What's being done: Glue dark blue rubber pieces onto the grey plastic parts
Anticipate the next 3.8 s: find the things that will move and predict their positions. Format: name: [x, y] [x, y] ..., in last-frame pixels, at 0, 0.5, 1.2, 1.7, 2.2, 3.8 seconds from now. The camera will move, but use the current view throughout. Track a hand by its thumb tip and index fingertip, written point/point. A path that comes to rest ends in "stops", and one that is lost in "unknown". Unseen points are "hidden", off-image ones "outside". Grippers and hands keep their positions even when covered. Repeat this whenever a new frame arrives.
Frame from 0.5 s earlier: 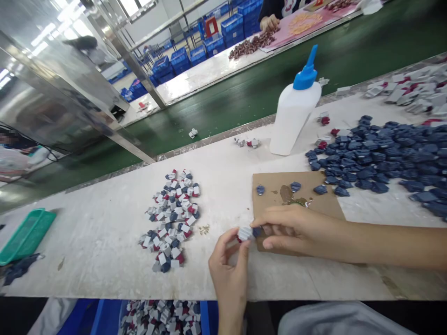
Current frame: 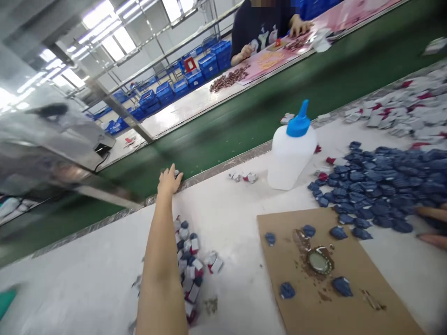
grey plastic part: [177, 173] [187, 210] outside outside outside outside
dark blue rubber piece: hidden outside [326, 273] [329, 277] [320, 269] outside
left hand: [180, 173]/[174, 165] [186, 196]/[182, 206] outside/[316, 325] outside/[284, 322] outside/[289, 320] outside

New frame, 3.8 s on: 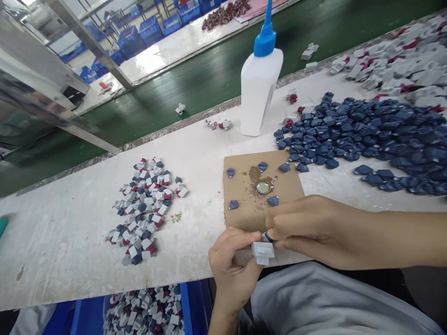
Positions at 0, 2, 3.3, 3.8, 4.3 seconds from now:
grey plastic part: [263, 251] hidden [167, 218] stops
grey plastic part: [180, 109] [161, 189] [206, 217] [216, 212] [221, 214]
left hand: [264, 249]/[262, 237] [163, 177]/[163, 178] [211, 217]/[206, 209] [221, 215]/[217, 208] [227, 214]/[219, 210]

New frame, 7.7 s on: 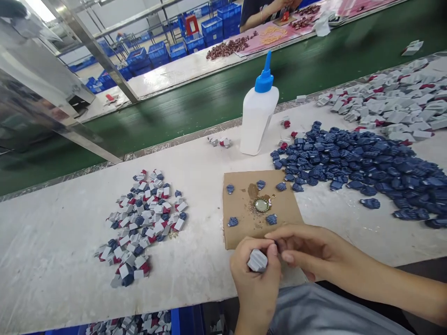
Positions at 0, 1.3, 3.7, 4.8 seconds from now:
grey plastic part: [257, 261] [230, 241] [212, 211] [238, 240]
dark blue rubber piece: [279, 246] [262, 205] [180, 191] [180, 191]
left hand: [271, 244]/[276, 249] [239, 241]/[222, 225] [207, 212]/[193, 199] [250, 240]/[233, 236]
right hand: [279, 252]/[264, 243] [265, 204]/[257, 206] [364, 198]/[351, 198] [261, 212]/[255, 211]

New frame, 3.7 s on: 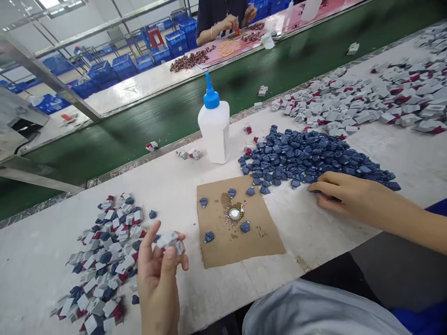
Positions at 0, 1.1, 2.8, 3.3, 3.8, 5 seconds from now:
grey plastic part: [170, 243] [207, 262] hidden hidden hidden hidden
grey plastic part: [152, 146] [152, 146] hidden [129, 150] [183, 246] [201, 250]
left hand: [172, 240]/[160, 225] [217, 262]/[204, 258] [102, 165]/[99, 157] [132, 157]/[131, 158] [192, 245]/[187, 225] [205, 252]/[203, 241]
right hand: [317, 194]/[309, 194] [227, 228]/[223, 226] unknown

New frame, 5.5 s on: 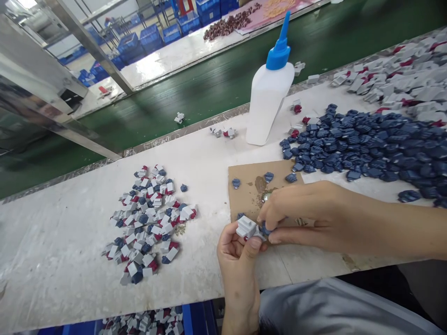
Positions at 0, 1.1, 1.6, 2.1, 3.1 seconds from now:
grey plastic part: [248, 228] [264, 228] hidden hidden hidden
grey plastic part: [180, 117] [180, 117] [180, 117] [149, 88] [254, 236]
left hand: [255, 233]/[246, 225] [267, 230]/[253, 214] [153, 140]/[136, 123] [152, 127]/[145, 131] [266, 237]/[255, 226]
right hand: [270, 236]/[274, 236] [258, 182]/[233, 224] unknown

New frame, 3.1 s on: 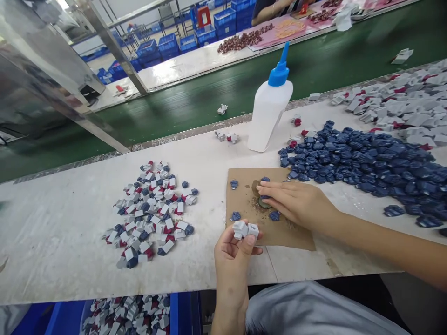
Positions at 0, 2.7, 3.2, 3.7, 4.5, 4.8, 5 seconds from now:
grey plastic part: [222, 110] [228, 222] [239, 241] [235, 242] [251, 254] [259, 265] [266, 277]
dark blue rubber piece: hidden hidden hidden hidden [265, 239] [270, 251] [274, 260]
left hand: [255, 231]/[247, 222] [236, 225]/[232, 214] [245, 244]/[240, 228] [247, 243]/[233, 238] [271, 256]/[246, 246] [271, 266]/[255, 251] [267, 274]/[261, 259]

